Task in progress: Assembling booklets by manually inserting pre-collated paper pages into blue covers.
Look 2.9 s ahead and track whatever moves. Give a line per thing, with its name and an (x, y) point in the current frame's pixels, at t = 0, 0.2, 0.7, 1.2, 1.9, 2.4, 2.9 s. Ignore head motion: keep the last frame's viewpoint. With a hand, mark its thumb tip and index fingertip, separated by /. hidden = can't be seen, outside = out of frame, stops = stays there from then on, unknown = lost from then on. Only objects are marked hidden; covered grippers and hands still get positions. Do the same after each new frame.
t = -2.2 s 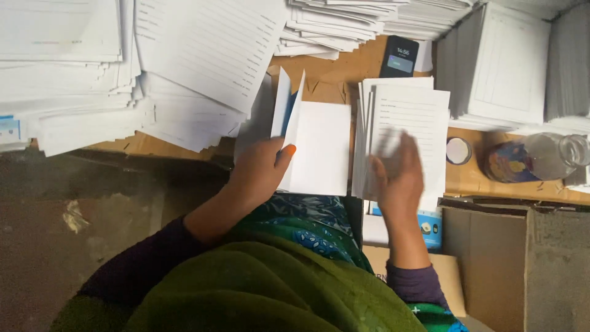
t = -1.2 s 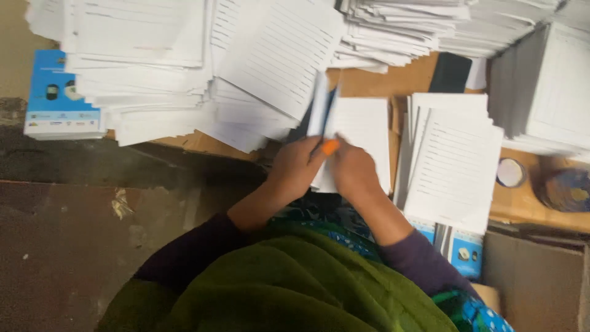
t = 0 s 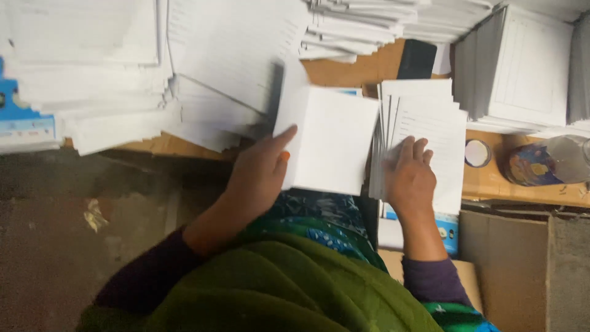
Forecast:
bunch of blue booklet covers: (321, 136) (320, 141) (313, 144) (290, 129) (299, 122) (290, 124) (273, 104)
blue booklet cover: hidden hidden hidden hidden hidden (321, 138) (338, 138)
set of white printed pages: (428, 157) (424, 154) (417, 151) (302, 155) (307, 135) (307, 135) hidden
left hand: (285, 156)/(291, 126) (285, 154)/(287, 123) (276, 153)/(275, 123) (294, 167)/(293, 128) (308, 171)/(296, 133) (283, 160)/(278, 115) (223, 173)/(255, 136)
right hand: (387, 164)/(411, 139) (387, 163)/(410, 138) (395, 170)/(413, 139) (306, 144)/(307, 134) (318, 147)/(321, 155) (327, 154)/(344, 127) (347, 150)/(351, 130)

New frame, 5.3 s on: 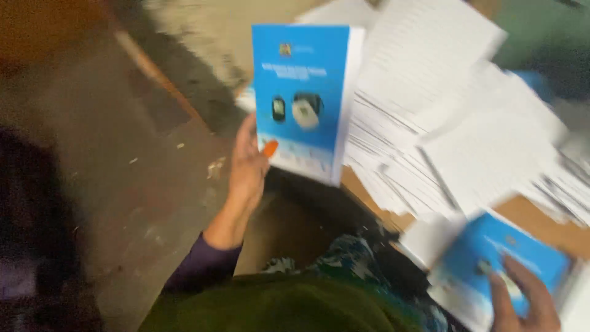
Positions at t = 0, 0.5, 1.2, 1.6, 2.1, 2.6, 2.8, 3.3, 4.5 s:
second bunch of blue booklet covers: (302, 101) (534, 286) (546, 309) (546, 312) (536, 307) (538, 310) (543, 308) (516, 302) (513, 245)
left hand: (276, 142)/(260, 112) (459, 277)/(459, 234) (473, 293)/(477, 258) (470, 298)/(483, 263) (467, 296)/(480, 263) (539, 331)/(522, 273) (507, 300)/(553, 268) (499, 282)/(478, 284) (515, 263)/(521, 247)
right hand: (496, 269)/(509, 260) outside outside outside outside (540, 328)/(534, 327) (537, 323)/(533, 319) outside (480, 292)/(497, 266)

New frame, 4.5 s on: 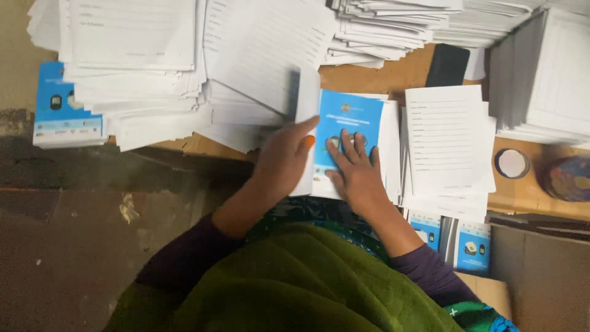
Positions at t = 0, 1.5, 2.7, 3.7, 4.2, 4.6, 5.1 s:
second bunch of blue booklet covers: (306, 120) (331, 131) (349, 140) (341, 136) stops
blue booklet cover: (348, 138) (319, 105) hidden hidden hidden hidden hidden
third bunch of blue booklet covers: hidden hidden hidden (18, 117) (70, 96) outside (270, 143)
set of white printed pages: hidden (444, 151) (458, 152) hidden hidden hidden hidden
left hand: (312, 135)/(317, 116) (333, 154)/(334, 118) (298, 141)/(284, 99) (277, 158)/(286, 149) (49, 113)/(37, 122) outside (220, 185)/(206, 132)
right hand: (330, 170)/(329, 140) (338, 135)/(340, 132) (431, 159)/(435, 133) (346, 165)/(349, 156) unknown

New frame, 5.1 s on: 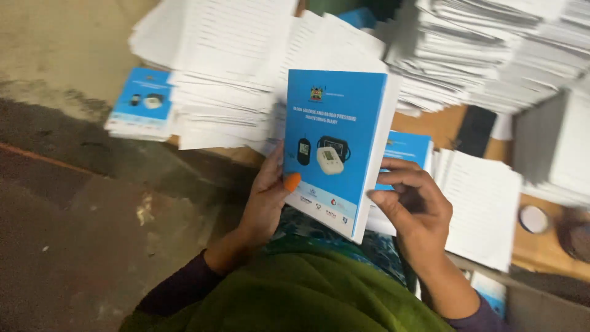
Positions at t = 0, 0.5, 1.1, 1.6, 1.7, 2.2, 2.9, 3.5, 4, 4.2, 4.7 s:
third bunch of blue booklet covers: (336, 152) (395, 170) (397, 174) (394, 177) (392, 174) (383, 178) (382, 160) (362, 121) (388, 173) (389, 173) (368, 161)
blue booklet cover: hidden hidden hidden hidden hidden hidden hidden (416, 163) (410, 135) (410, 135) hidden
set of white printed pages: (479, 210) (479, 210) (479, 210) (479, 210) (479, 210) (484, 200) (420, 169) hidden hidden hidden hidden
set of white printed pages: hidden hidden hidden hidden hidden hidden (480, 197) (480, 197) (480, 201) (482, 202) (408, 174)
left hand: (298, 175)/(290, 135) (361, 185)/(352, 150) (369, 186)/(361, 156) (385, 189)/(383, 141) (370, 182)/(384, 151) (371, 166)/(362, 176) (387, 150)/(382, 143) (354, 131)/(368, 102) (362, 163)/(369, 146) (362, 162)/(372, 143) (386, 176)/(387, 144)
right hand: (374, 193)/(382, 181) (423, 203)/(435, 188) (428, 204)/(423, 202) (408, 193)/(407, 195) (413, 191)/(413, 192) (441, 205)/(467, 192) (409, 172)/(413, 152) (404, 194)/(408, 166) (441, 203)/(459, 186) (451, 203)/(460, 185) (384, 165)/(384, 159)

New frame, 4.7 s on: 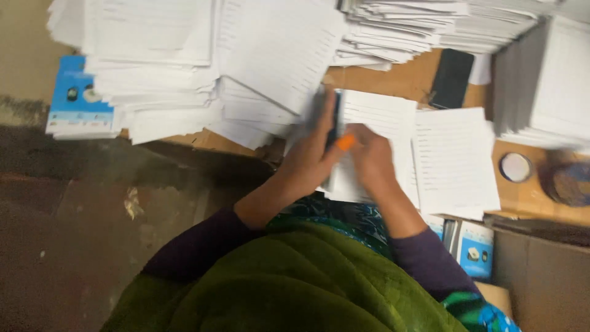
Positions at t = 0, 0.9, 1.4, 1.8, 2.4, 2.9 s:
third bunch of blue booklet covers: (330, 134) (344, 117) (312, 101) (354, 143) (356, 122) (318, 124)
blue booklet cover: hidden (365, 137) (368, 181) hidden hidden hidden
set of white printed pages: (376, 143) (406, 125) hidden hidden hidden hidden
set of white printed pages: (454, 161) (454, 161) (454, 161) (465, 163) (391, 146) hidden
left hand: (346, 151)/(346, 112) (336, 139)/(337, 115) (259, 118)/(247, 55) (313, 140)/(307, 112) (365, 166)/(361, 123) (313, 140)/(300, 99)
right hand: (351, 135)/(353, 126) (379, 149)/(379, 154) (404, 157)/(410, 164) (436, 160)/(442, 150) (369, 134)/(367, 139) (390, 153)/(406, 142)

